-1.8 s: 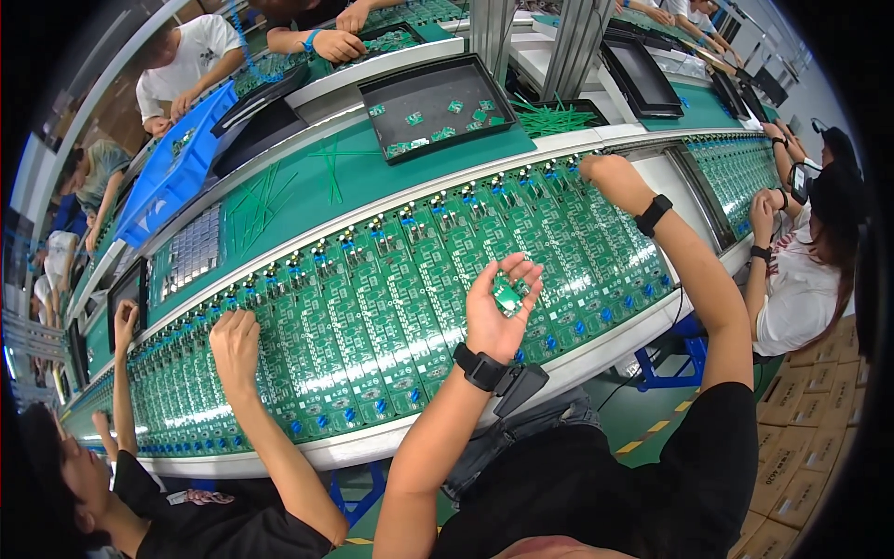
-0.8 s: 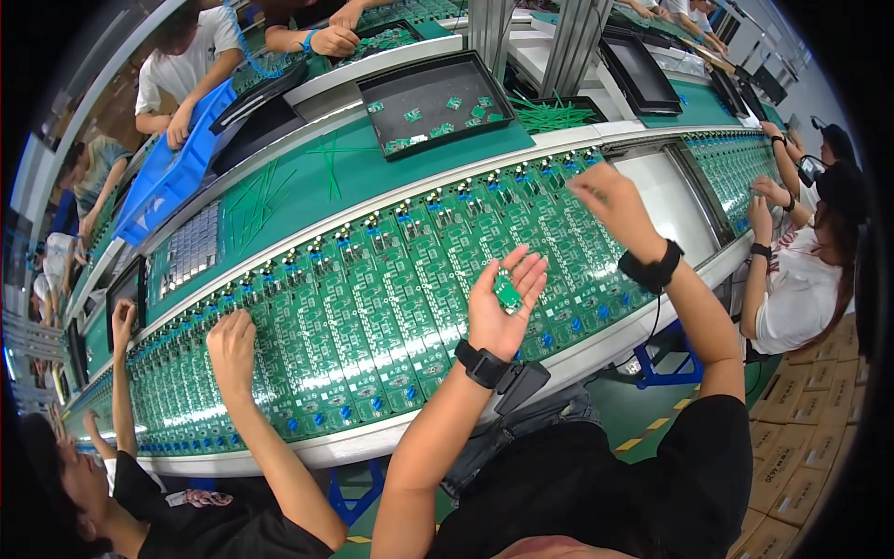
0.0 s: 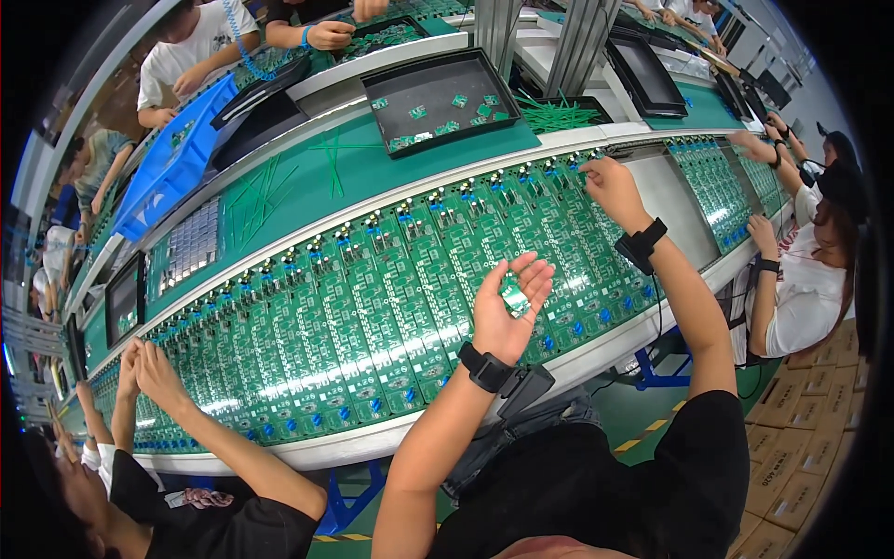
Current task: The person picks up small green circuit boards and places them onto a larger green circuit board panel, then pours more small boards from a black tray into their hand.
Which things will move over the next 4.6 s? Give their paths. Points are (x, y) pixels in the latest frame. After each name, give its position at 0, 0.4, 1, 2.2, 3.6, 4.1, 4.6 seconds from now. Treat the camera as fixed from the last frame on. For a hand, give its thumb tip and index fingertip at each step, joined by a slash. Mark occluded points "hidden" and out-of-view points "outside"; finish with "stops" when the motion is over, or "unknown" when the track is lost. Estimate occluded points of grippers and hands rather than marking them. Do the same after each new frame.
small green circuit board: (584, 172) (584, 172) (579, 167) (570, 159) (607, 168) (606, 165) (603, 161)
right hand: (591, 180)/(583, 169) (590, 181)/(582, 170) (586, 173)/(587, 169) (582, 172)/(577, 166) (610, 173)/(607, 162) (610, 169)/(607, 160) (607, 166)/(603, 160)

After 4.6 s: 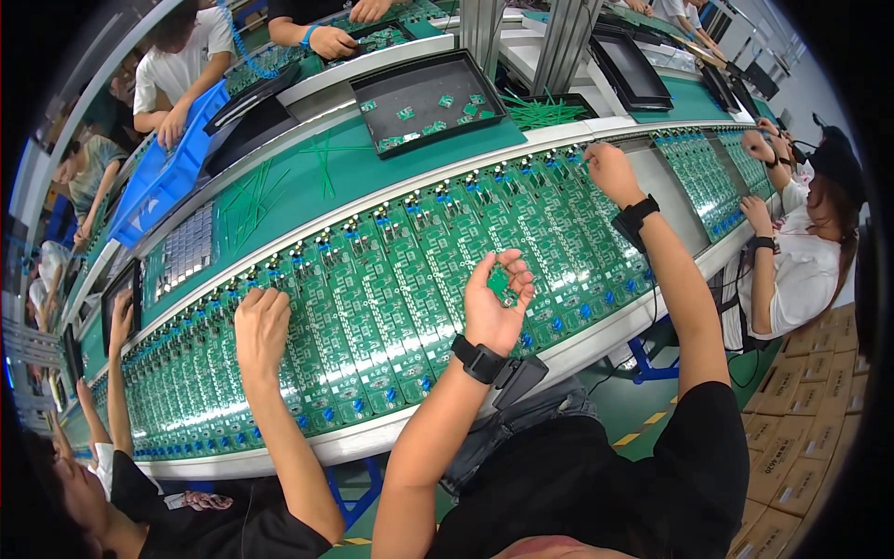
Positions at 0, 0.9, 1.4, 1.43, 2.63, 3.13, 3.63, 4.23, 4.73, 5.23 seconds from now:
small green circuit board: hidden (495, 257) (496, 268) (497, 266) (572, 170) (579, 171) (579, 177) (576, 164) (575, 163) (566, 161)
right hand: (592, 162)/(588, 157) (508, 263)/(503, 251) (511, 271)/(510, 263) (512, 268)/(511, 260) (579, 170)/(568, 163) (583, 177)/(574, 167) (584, 183)/(578, 172) (587, 175)/(573, 154) (584, 173)/(573, 156) (580, 168)/(569, 159)

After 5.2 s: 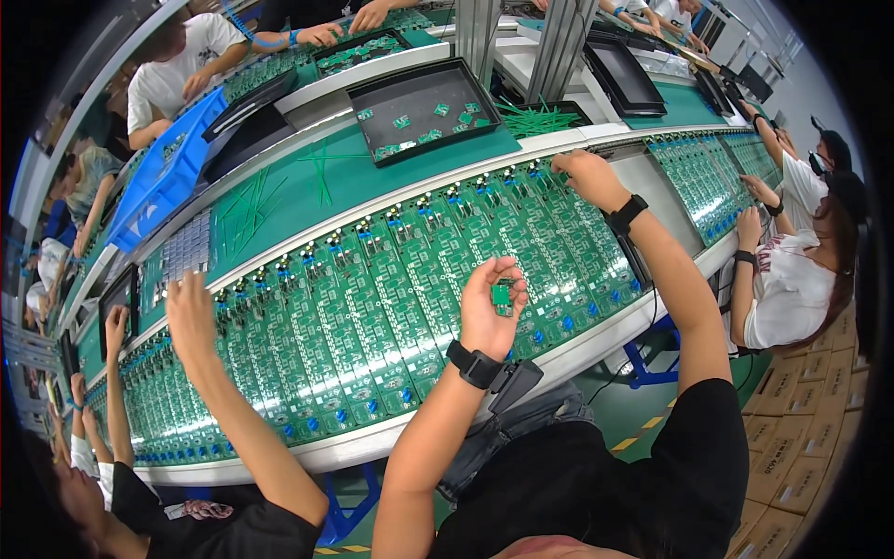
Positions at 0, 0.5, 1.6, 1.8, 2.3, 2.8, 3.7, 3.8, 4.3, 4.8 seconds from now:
right hand: (572, 177)/(561, 168) (570, 184)/(565, 172) (696, 243)/(712, 233) (702, 234)/(721, 227) (711, 227)/(725, 224) (716, 225)/(726, 231) (715, 220)/(721, 228) stops

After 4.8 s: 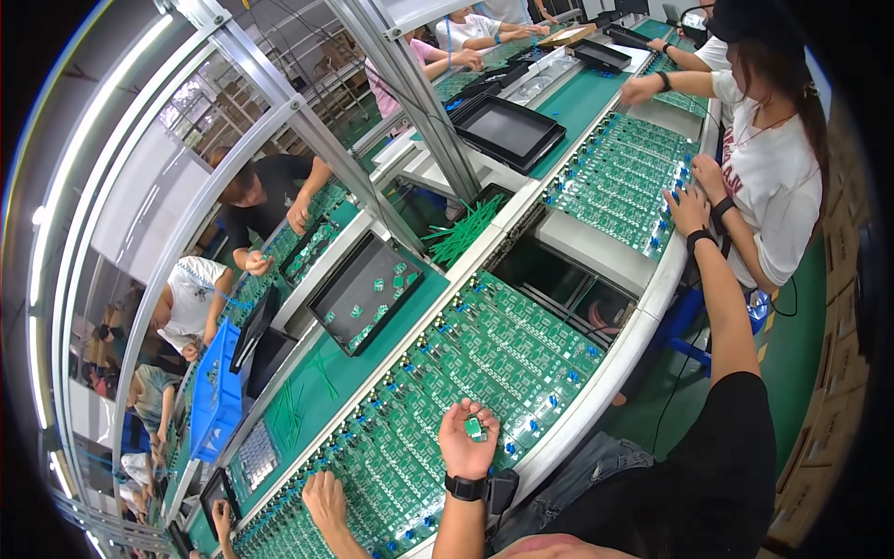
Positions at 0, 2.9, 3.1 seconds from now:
large green circuit board panel: (620, 182) (598, 221) (598, 221)
right hand: (665, 193)/(678, 191) (648, 240)/(667, 216) (647, 242)/(667, 218)

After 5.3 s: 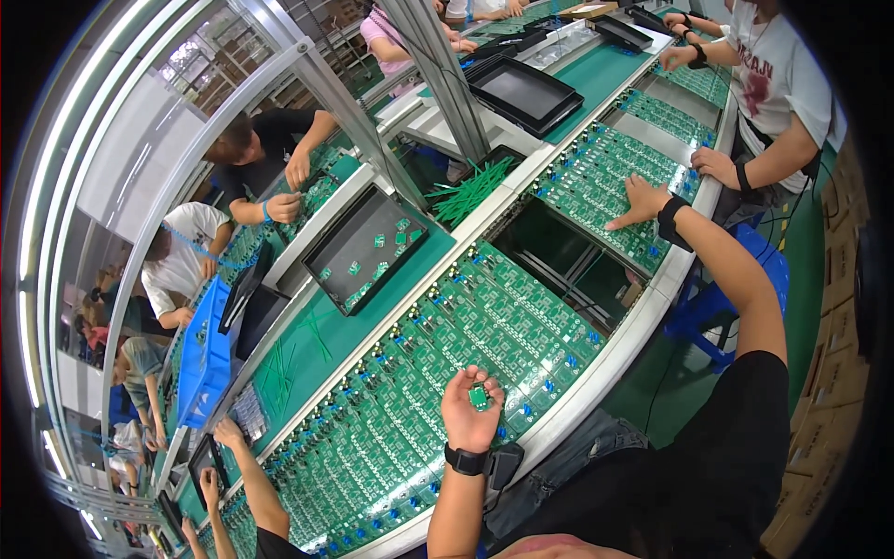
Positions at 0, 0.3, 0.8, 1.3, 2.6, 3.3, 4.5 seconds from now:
handful of small green circuit boards: (479, 398) (481, 397) (483, 393) hidden (491, 383) (494, 384) (477, 380)
large green circuit board panel: (615, 193) (607, 199) (591, 222) (569, 256) stops
right hand: (610, 233)/(630, 180) (605, 244)/(625, 189) (590, 262)/(611, 208) (580, 270)/(600, 217) (591, 221)/(617, 214) (604, 216)/(617, 198) (485, 387)/(475, 374)

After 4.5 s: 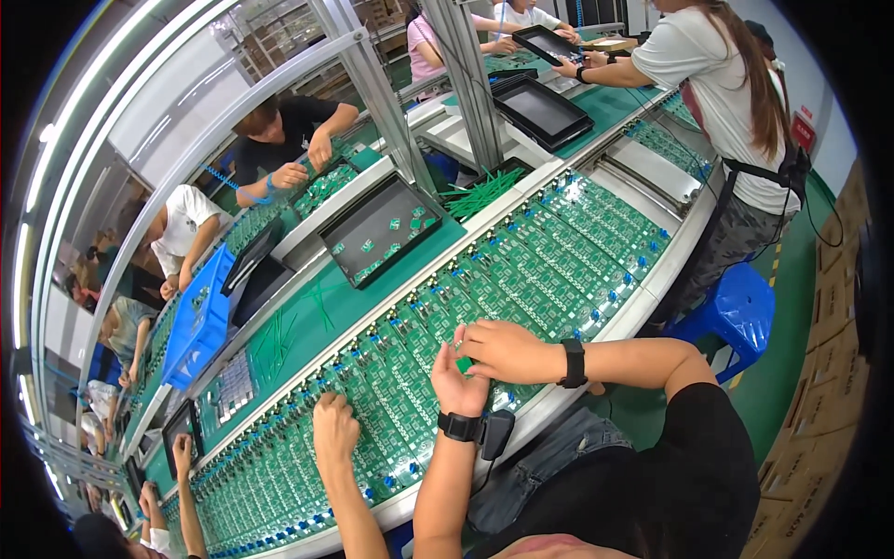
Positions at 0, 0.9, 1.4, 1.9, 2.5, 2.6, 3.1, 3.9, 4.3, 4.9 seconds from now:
handful of small green circuit boards: (465, 365) (476, 354) stops
small green circuit board: (460, 347) (514, 238) (506, 239) (500, 239) hidden hidden hidden hidden hidden hidden
small green circuit board: hidden hidden hidden hidden (459, 341) (460, 343) (513, 243) (517, 236) (512, 240) (506, 241)
left hand: (445, 344)/(461, 329) (458, 336)/(471, 330) (459, 335)/(474, 329) (454, 331)/(472, 318) (447, 333)/(467, 320) (448, 331)/(469, 319) (454, 331)/(474, 321) stops
right hand: (472, 370)/(465, 356) (517, 242)/(513, 237) (511, 243)/(505, 237) (503, 244)/(500, 237) (473, 344)/(466, 334) (472, 337)/(468, 327) (517, 246)/(517, 244) (519, 235)/(514, 234) (520, 240)/(510, 234) (514, 244)/(505, 237)

